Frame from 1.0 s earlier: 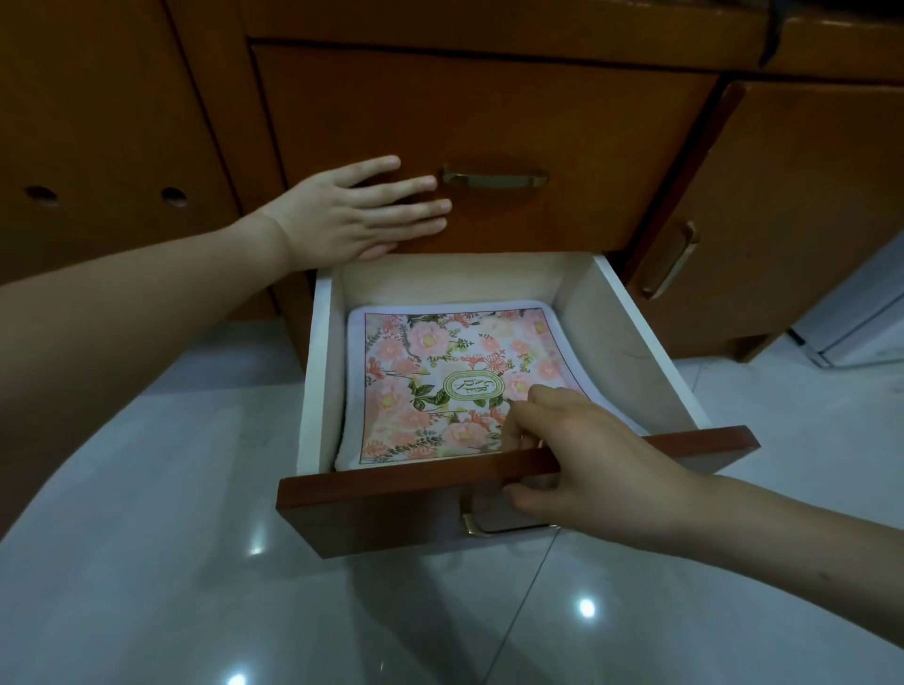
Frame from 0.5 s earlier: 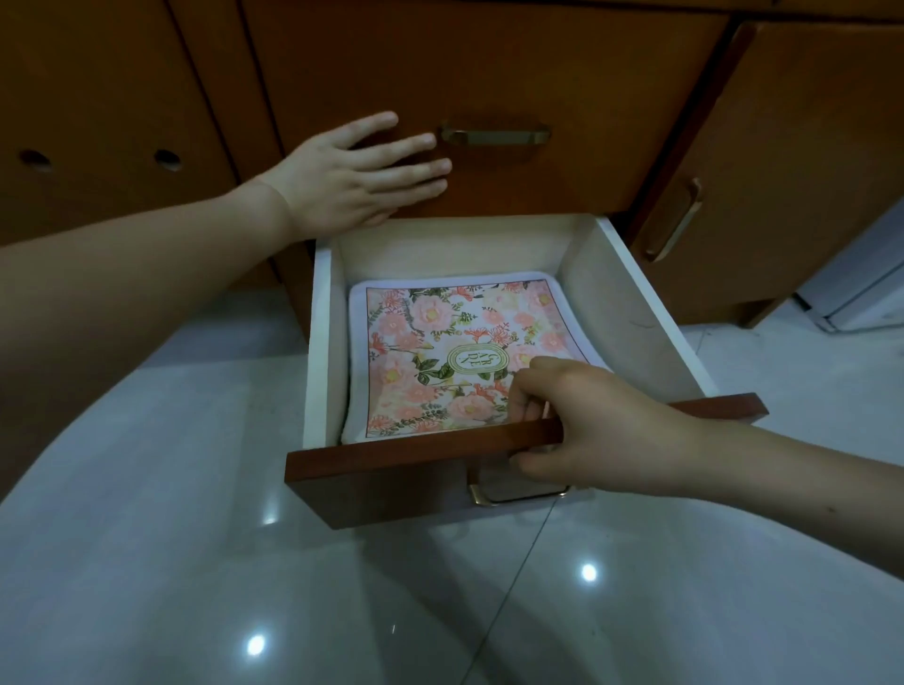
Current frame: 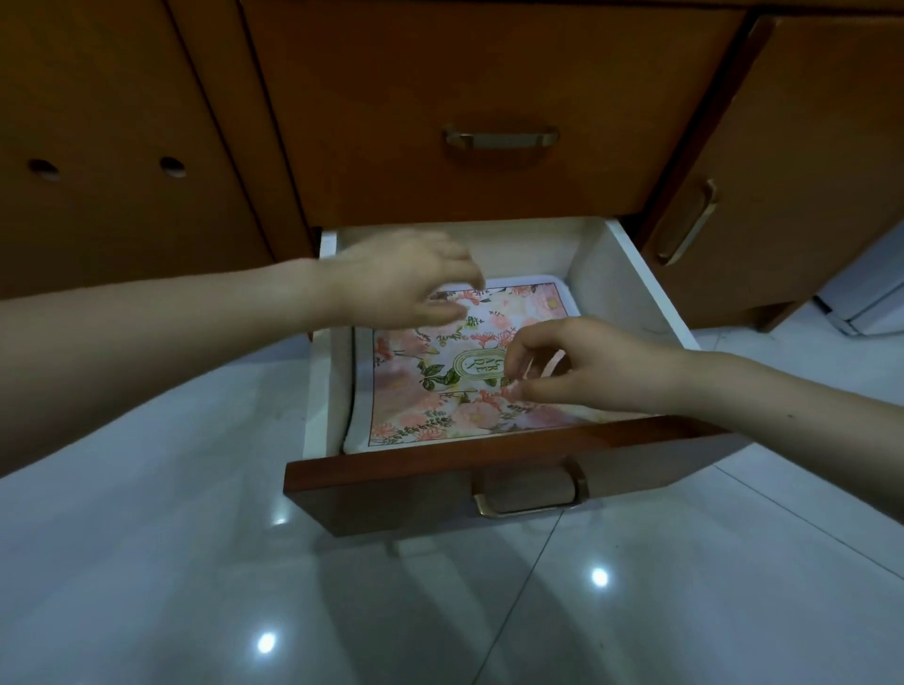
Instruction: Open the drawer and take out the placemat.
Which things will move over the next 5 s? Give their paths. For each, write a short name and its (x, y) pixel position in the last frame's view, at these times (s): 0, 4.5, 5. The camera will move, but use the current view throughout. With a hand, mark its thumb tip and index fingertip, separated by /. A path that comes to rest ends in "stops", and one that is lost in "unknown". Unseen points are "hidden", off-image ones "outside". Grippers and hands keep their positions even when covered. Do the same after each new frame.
pink floral placemat: (477, 367) (471, 343) (472, 341)
right hand: (508, 391)/(507, 379) (478, 432)/(477, 428) unknown

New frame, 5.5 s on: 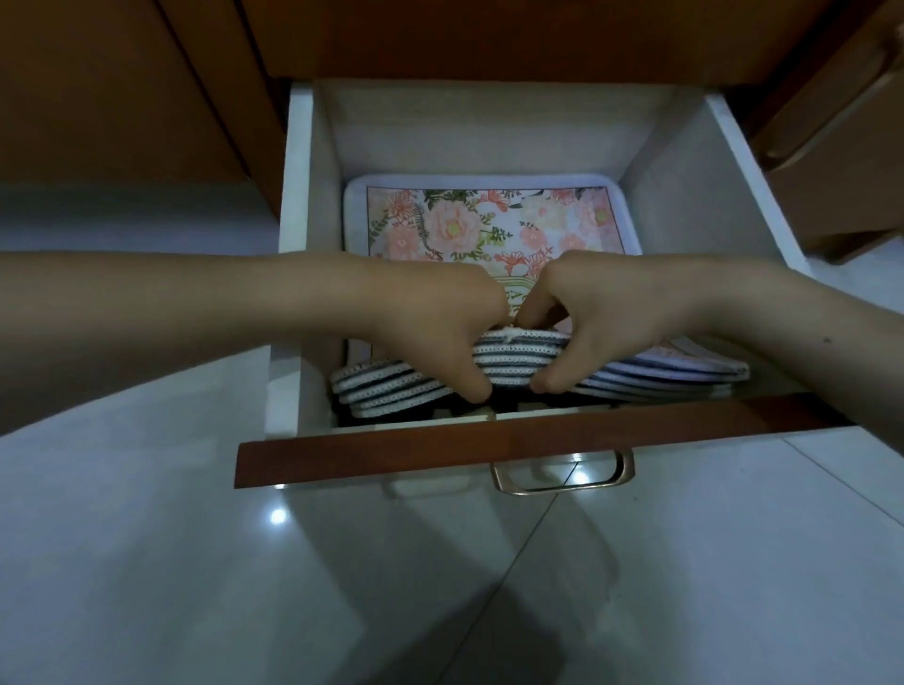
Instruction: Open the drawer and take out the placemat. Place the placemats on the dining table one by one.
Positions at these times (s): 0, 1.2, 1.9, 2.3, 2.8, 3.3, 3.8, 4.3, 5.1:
pink floral placemat: (508, 275) (546, 177) (668, 176) (859, 246) (778, 331) (893, 285) hidden hidden hidden
stack of placemats with green floral top: (513, 367) (523, 248) (590, 319) hidden hidden hidden hidden hidden hidden
left hand: (486, 393)/(476, 373) (458, 266)/(482, 231) (474, 307)/(530, 231) unknown
right hand: (529, 386)/(532, 374) (565, 295)/(577, 270) (732, 345)/(614, 255) outside/(804, 420) outside unknown

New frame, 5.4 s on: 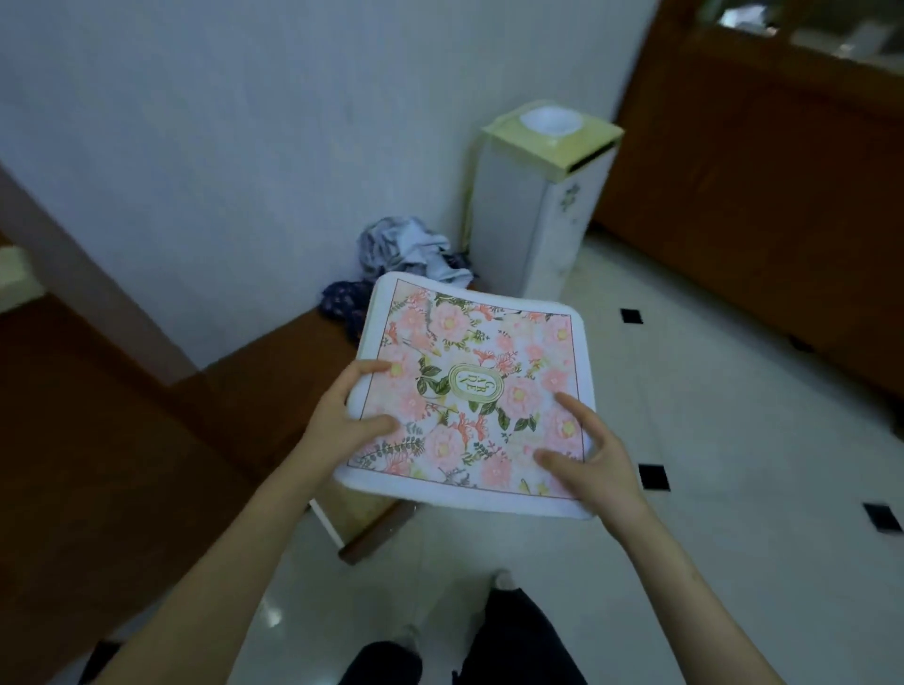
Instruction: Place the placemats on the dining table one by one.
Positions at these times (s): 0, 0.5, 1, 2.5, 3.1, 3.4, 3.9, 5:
pink floral placemat: (475, 386) (784, 570) outside hidden hidden hidden hidden hidden
left hand: (399, 425)/(394, 373) (657, 528)/(690, 473) outside unknown
right hand: (539, 456)/(553, 397) outside outside unknown

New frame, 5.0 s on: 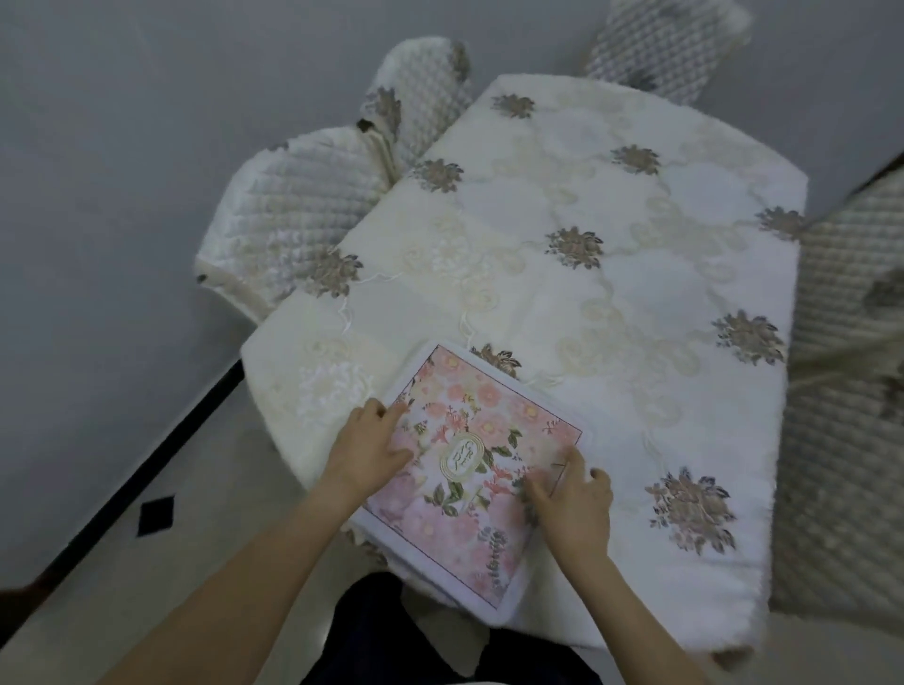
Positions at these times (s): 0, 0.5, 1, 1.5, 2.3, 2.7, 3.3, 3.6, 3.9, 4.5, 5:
pink floral placemat: (462, 458) (456, 464) (454, 470) (479, 508) outside outside outside outside outside outside outside
left hand: (410, 449)/(404, 403) (384, 443)/(394, 405) (384, 453)/(401, 406) (405, 482)/(433, 453) outside outside outside outside outside outside outside
right hand: (533, 480)/(567, 450) (515, 521)/(549, 493) (496, 553)/(540, 508) (538, 597)/(572, 539) outside outside outside outside outside outside outside

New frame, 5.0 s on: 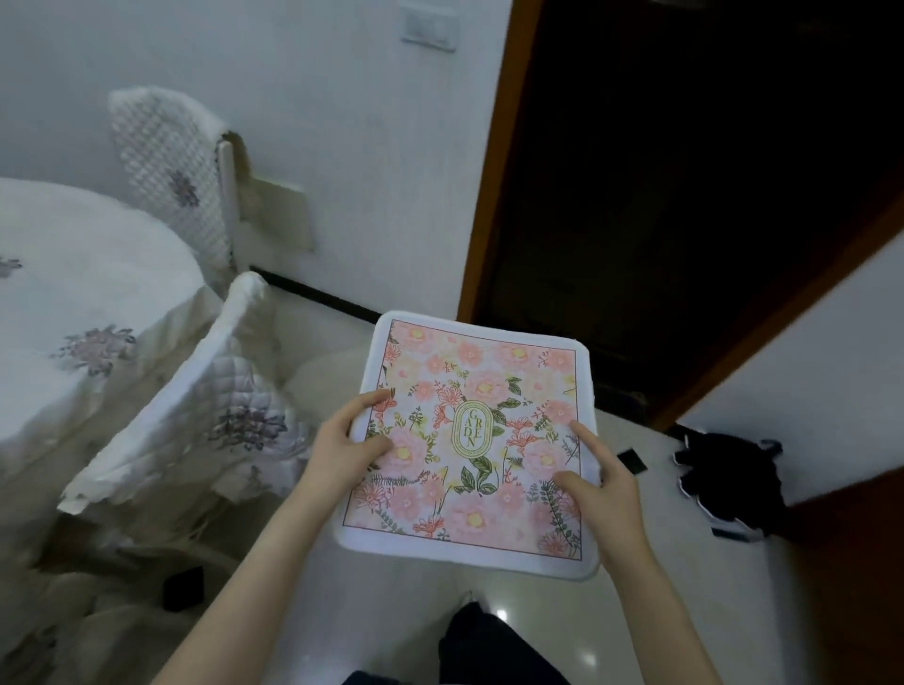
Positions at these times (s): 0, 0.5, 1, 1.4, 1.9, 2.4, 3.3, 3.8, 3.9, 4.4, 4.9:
pink floral placemat: (472, 431) (422, 302) (325, 189) (264, 170) (210, 143) (133, 148) (63, 179) (54, 198) (55, 200) stops
left hand: (390, 440)/(394, 393) (364, 330)/(352, 291) (276, 212)/(258, 181) (227, 199)/(204, 172) (195, 173)/(164, 150) (123, 178)/(87, 164) (106, 197)/(71, 198) (110, 207)/(79, 216) (111, 209)/(79, 218) (105, 217)/(71, 230) (65, 201)/(41, 222)
right hand: (557, 478)/(569, 422) (489, 311)/(485, 274) (385, 197)/(379, 165) (318, 168)/(303, 143) (251, 132)/(225, 116) (175, 132)/(146, 120) (65, 158)/(20, 155) (39, 179)/outside (40, 180)/outside (43, 187)/(2, 191) (34, 192)/(1, 202)

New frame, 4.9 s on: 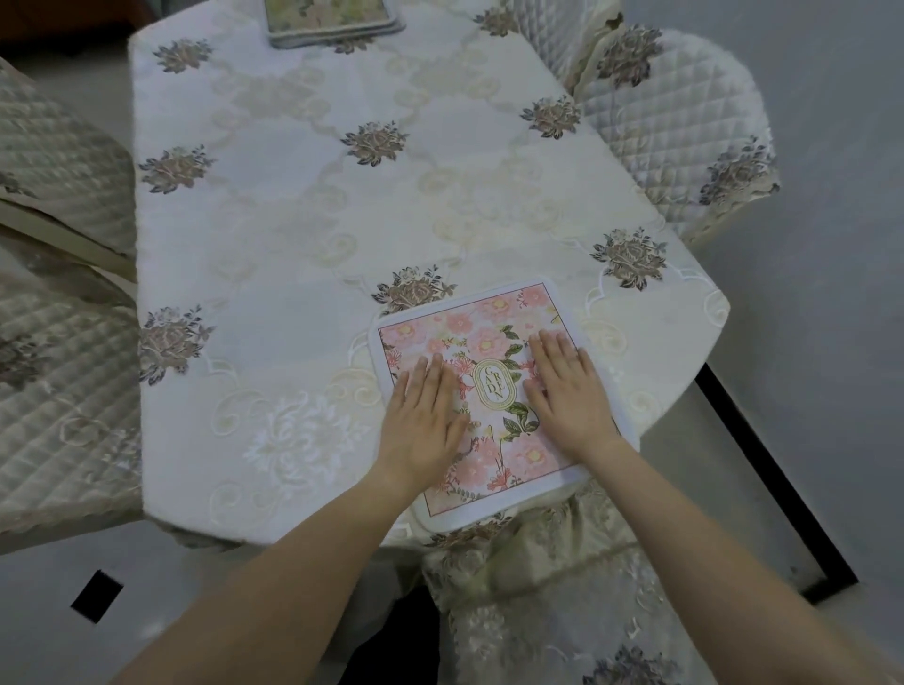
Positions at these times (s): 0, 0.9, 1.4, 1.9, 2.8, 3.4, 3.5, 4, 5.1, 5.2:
left hand: (464, 408)/(443, 365) (438, 325)/(425, 291) (419, 335)/(407, 299) (398, 343)/(392, 309) (472, 484)/(461, 427) (440, 471)/(418, 423) (441, 471)/(416, 424) (280, 507)/(291, 478) outside outside
right hand: (530, 378)/(537, 338) (467, 335)/(468, 297) (464, 316)/(467, 279) (514, 298)/(531, 265) (526, 440)/(534, 393) (574, 421)/(580, 376) (574, 420)/(581, 375) (390, 448)/(397, 404) outside outside

